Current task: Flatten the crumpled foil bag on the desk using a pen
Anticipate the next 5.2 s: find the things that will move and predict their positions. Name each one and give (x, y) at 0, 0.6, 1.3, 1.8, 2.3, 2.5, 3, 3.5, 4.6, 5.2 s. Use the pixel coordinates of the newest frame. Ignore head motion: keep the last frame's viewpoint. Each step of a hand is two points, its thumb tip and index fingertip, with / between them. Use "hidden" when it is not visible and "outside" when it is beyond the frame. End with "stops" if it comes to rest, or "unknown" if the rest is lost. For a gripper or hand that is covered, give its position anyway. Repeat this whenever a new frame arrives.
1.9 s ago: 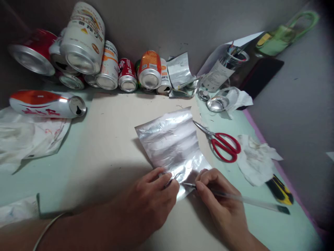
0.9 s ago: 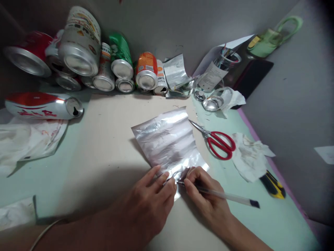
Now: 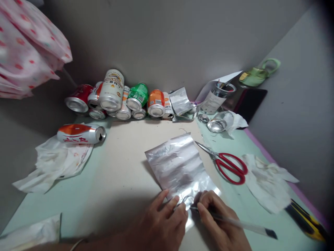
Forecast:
clear pen with black ends: (231, 221) (232, 222) (236, 208) (259, 214) (232, 209) (229, 212) (230, 214) (231, 215) (231, 210) (230, 214)
left hand: (185, 225)/(188, 214) (185, 226)/(187, 213) (183, 226)/(189, 215) (184, 220)/(185, 224) (183, 220)/(190, 220) stops
right hand: (198, 202)/(204, 218) (199, 202)/(204, 217) (207, 193)/(213, 212) (222, 196)/(227, 210) (199, 194)/(207, 207) (197, 196)/(205, 209) (197, 199)/(206, 211) (197, 198)/(205, 211) (197, 195)/(207, 209) (195, 198)/(204, 211)

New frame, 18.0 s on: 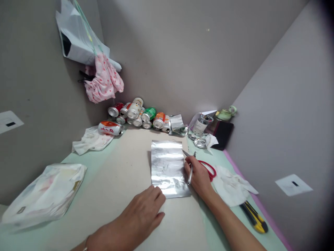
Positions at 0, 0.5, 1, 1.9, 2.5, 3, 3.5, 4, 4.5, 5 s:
silver foil sheet with printed back: (169, 167) (166, 170) (171, 175) (166, 178) stops
clear pen with black ends: (192, 169) (193, 167) (205, 189) (178, 182) (175, 185) stops
left hand: (157, 212)/(163, 210) (168, 204)/(168, 192) (162, 174)/(153, 170) (153, 179)/(148, 172) stops
right hand: (187, 163)/(185, 163) (180, 168)/(185, 167) (186, 172)/(187, 168) (162, 176)/(164, 184) (159, 183)/(166, 187) stops

